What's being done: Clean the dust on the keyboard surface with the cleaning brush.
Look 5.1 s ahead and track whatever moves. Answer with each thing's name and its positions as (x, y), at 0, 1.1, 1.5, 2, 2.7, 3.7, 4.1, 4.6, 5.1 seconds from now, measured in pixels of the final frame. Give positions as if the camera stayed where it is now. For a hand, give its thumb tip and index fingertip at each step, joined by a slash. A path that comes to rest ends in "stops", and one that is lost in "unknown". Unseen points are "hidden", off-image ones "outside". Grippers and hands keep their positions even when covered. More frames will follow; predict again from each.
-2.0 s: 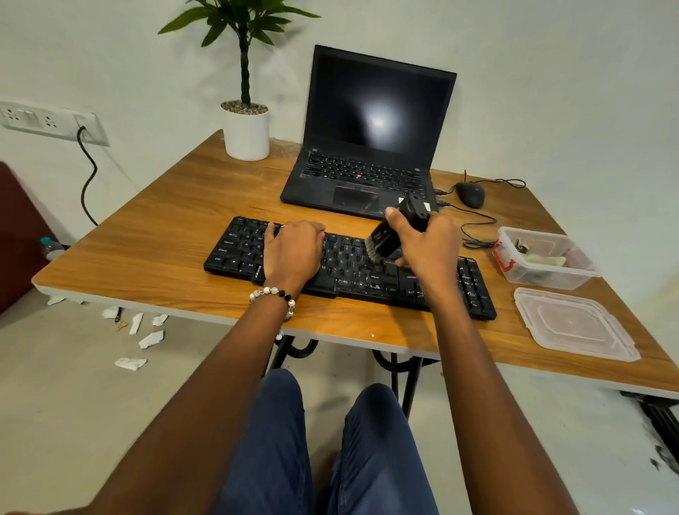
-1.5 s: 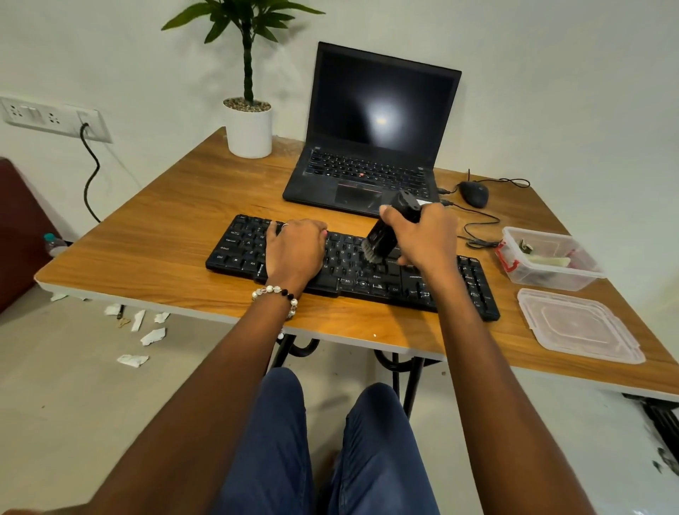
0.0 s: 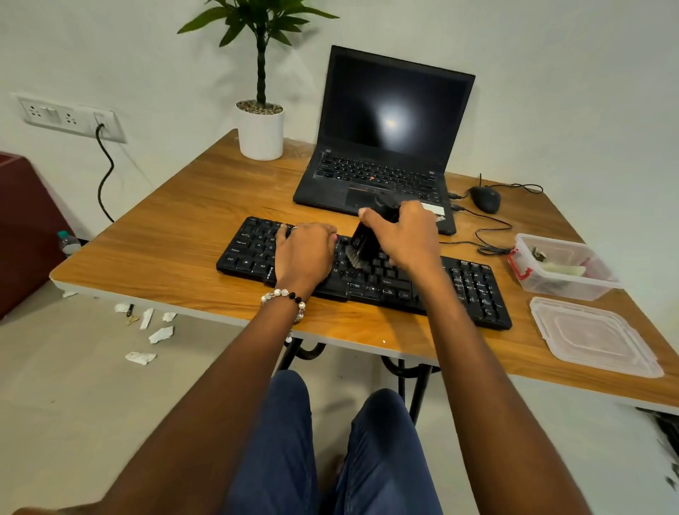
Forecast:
black cleaning brush: (372, 230) (380, 236) (380, 249) (385, 263) (416, 263) (398, 264) (396, 264) (378, 264) (365, 258)
right hand: (360, 207)/(380, 225) (369, 215)/(385, 231) (376, 229)/(387, 252) (383, 244)/(393, 264) (400, 242)/(416, 252) (385, 245)/(399, 260) (382, 242)/(394, 258) (363, 242)/(381, 258) (351, 237)/(367, 254)

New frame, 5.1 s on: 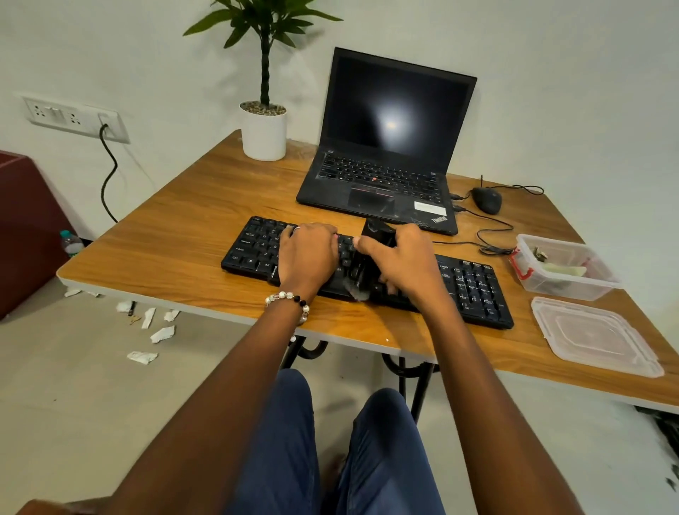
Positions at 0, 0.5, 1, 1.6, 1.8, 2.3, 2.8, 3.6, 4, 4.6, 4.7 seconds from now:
black cleaning brush: (369, 257) (368, 253) (408, 253) (432, 250) (439, 270) (437, 220) (446, 232) (471, 232) (466, 230) (458, 246) (466, 240)
left hand: (332, 232)/(331, 226) (332, 233)/(331, 227) (330, 231)/(331, 225) (330, 236)/(331, 231) (343, 234)/(345, 227) (403, 302)/(390, 230) (404, 306)/(388, 222) (411, 305)/(393, 237) (419, 308)/(405, 239) stops
right hand: (355, 236)/(371, 253) (355, 230)/(371, 243) (396, 235)/(412, 244) (424, 231)/(430, 244) (433, 243)/(442, 253) (435, 204)/(438, 215) (436, 216)/(449, 229) (459, 217)/(472, 227) (457, 213)/(464, 221) (452, 226)/(458, 244) (459, 222)/(469, 236)

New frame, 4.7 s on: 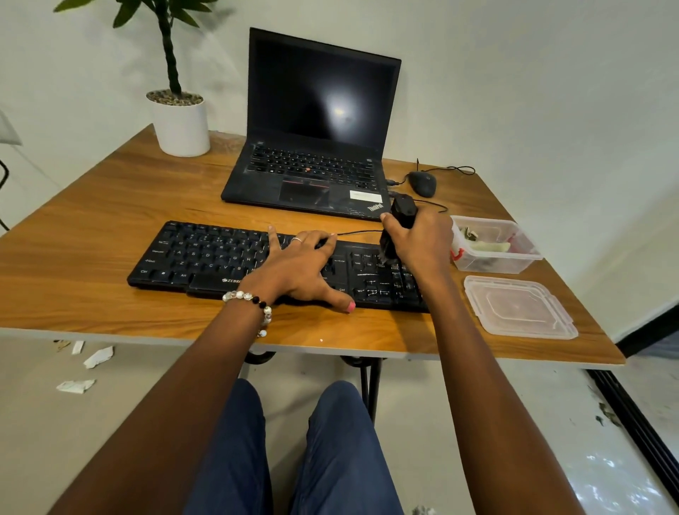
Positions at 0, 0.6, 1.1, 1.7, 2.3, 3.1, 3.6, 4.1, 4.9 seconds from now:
black cleaning brush: (396, 227) (396, 239) (380, 231) (383, 244) (392, 232) (370, 233) (369, 230) (400, 229) (366, 250)
right hand: (386, 210)/(399, 223) (391, 216)/(401, 238) (368, 213)/(379, 229) (374, 222)/(385, 229) (386, 210)/(398, 224) (359, 216)/(369, 231) (359, 211)/(370, 227) (390, 213)/(404, 225) (363, 225)/(370, 246)

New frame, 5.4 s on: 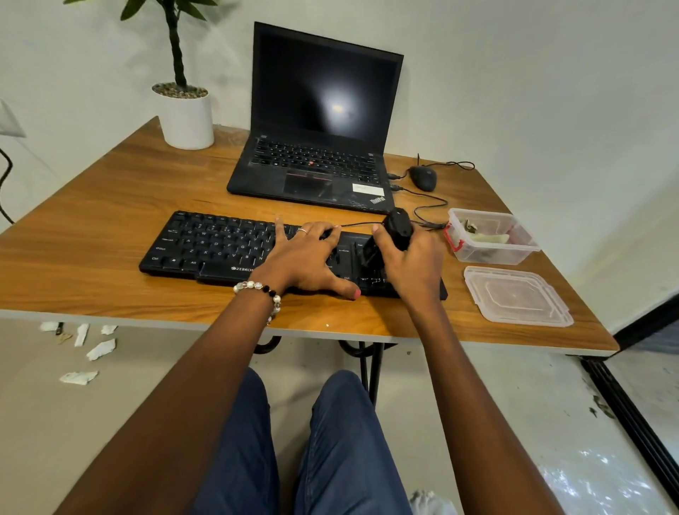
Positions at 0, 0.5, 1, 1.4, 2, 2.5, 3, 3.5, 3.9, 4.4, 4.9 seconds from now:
black cleaning brush: (386, 240) (382, 242) (377, 242) (382, 243) (402, 239) (402, 246) (395, 247) (393, 255) (380, 251) (381, 258) (406, 247)
right hand: (378, 222)/(385, 240) (375, 226)/(381, 239) (370, 220)/(378, 236) (376, 223)/(383, 243) (391, 218)/(404, 232) (392, 226)/(404, 240) (387, 226)/(397, 244) (381, 234)/(393, 246) (372, 229)/(382, 248) (369, 238)/(382, 250) (394, 226)/(412, 234)

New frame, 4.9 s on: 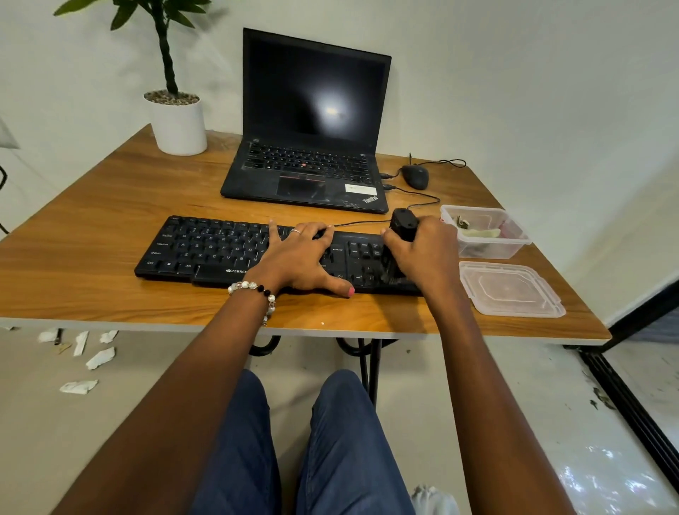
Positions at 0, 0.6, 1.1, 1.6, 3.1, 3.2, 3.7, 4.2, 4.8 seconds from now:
black cleaning brush: (398, 243) (395, 235) (427, 234) (427, 219) (425, 210) (415, 215) (421, 217) (429, 216) (423, 210)
left hand: (354, 289)/(334, 223) (354, 289)/(333, 223) (355, 290)/(336, 225) (381, 291)/(366, 223) stops
right hand: (386, 223)/(404, 230) (385, 216)/(397, 227) (427, 211)/(431, 225) (414, 205)/(428, 215) (412, 201)/(424, 210) (410, 200)/(418, 212) (411, 203)/(424, 209) (422, 199)/(433, 206) (417, 196)/(425, 206)

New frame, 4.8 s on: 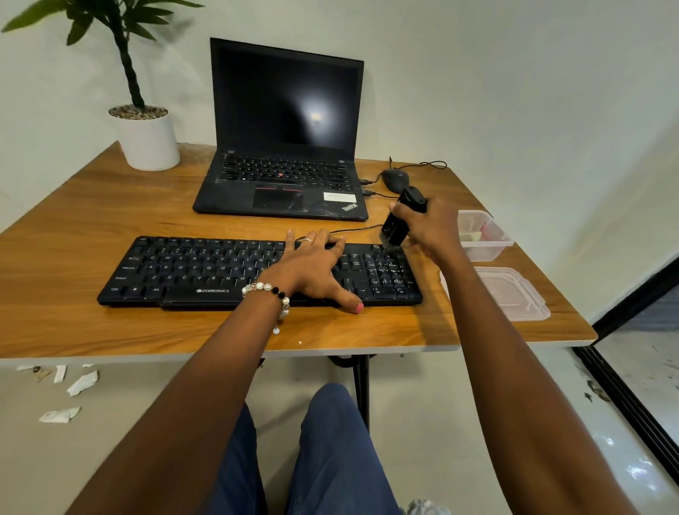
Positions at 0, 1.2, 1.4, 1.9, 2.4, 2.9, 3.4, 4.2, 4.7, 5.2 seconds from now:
black cleaning brush: (401, 218) (390, 226) (389, 240) (398, 233) (404, 232) (405, 235) (420, 240) (400, 251) (414, 258) (429, 258)
right hand: (394, 204)/(404, 213) (379, 212)/(390, 219) (378, 228)/(393, 238) (388, 215)/(401, 230) (393, 216)/(411, 227) (392, 220)/(412, 227) (407, 223)/(421, 239) (393, 232)/(401, 244) (404, 240)/(413, 250) (419, 239)/(429, 252)

